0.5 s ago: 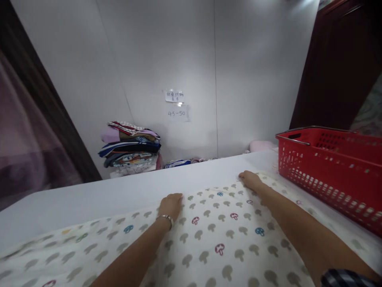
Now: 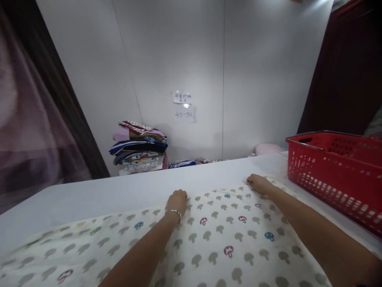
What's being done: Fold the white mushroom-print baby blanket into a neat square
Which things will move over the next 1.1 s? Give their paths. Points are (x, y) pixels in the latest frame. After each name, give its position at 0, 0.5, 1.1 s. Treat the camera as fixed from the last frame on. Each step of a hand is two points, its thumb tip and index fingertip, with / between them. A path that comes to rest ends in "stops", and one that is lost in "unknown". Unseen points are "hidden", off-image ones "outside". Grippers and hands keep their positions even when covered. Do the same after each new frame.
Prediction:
left hand: (185, 198)/(187, 200) (183, 197)/(185, 197) (206, 215)/(199, 199)
right hand: (251, 182)/(248, 184) (250, 180)/(248, 181) (236, 194)/(234, 188)

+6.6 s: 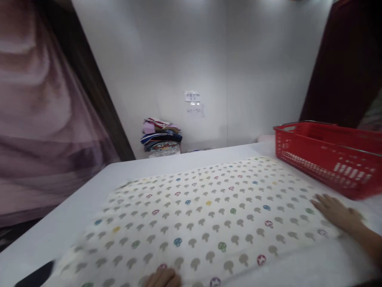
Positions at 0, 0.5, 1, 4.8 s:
white mushroom-print baby blanket: hidden (209, 211) (208, 211) (254, 191)

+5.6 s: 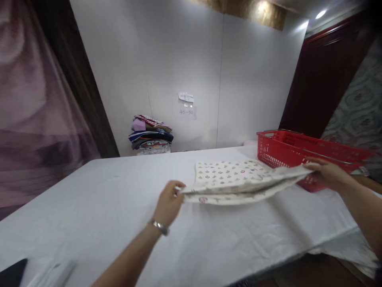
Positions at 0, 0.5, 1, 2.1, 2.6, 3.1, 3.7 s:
white mushroom-print baby blanket: (236, 182) (202, 184) (166, 115) (180, 199) (178, 197) (180, 195) (182, 201)
left hand: (180, 195)/(184, 188) (101, 131)/(107, 127) (61, 71)/(71, 66) outside/(101, 283) (136, 240)/(136, 223) (143, 204)/(141, 200) (156, 173)/(154, 170)

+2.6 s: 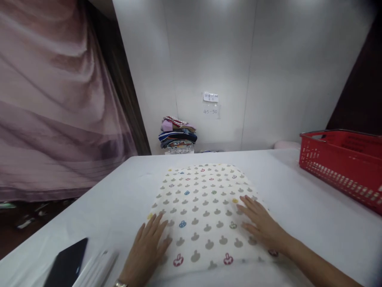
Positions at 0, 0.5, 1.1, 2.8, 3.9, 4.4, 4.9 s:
left hand: (166, 241)/(166, 223) (172, 205)/(170, 199) (182, 173)/(180, 169) (180, 169)/(180, 168) (186, 171)/(185, 169) (183, 162)/(181, 163) (184, 166)/(180, 164)
right hand: (246, 225)/(238, 208) (241, 178)/(239, 175) (231, 166)/(231, 167) (232, 163)/(230, 162) stops

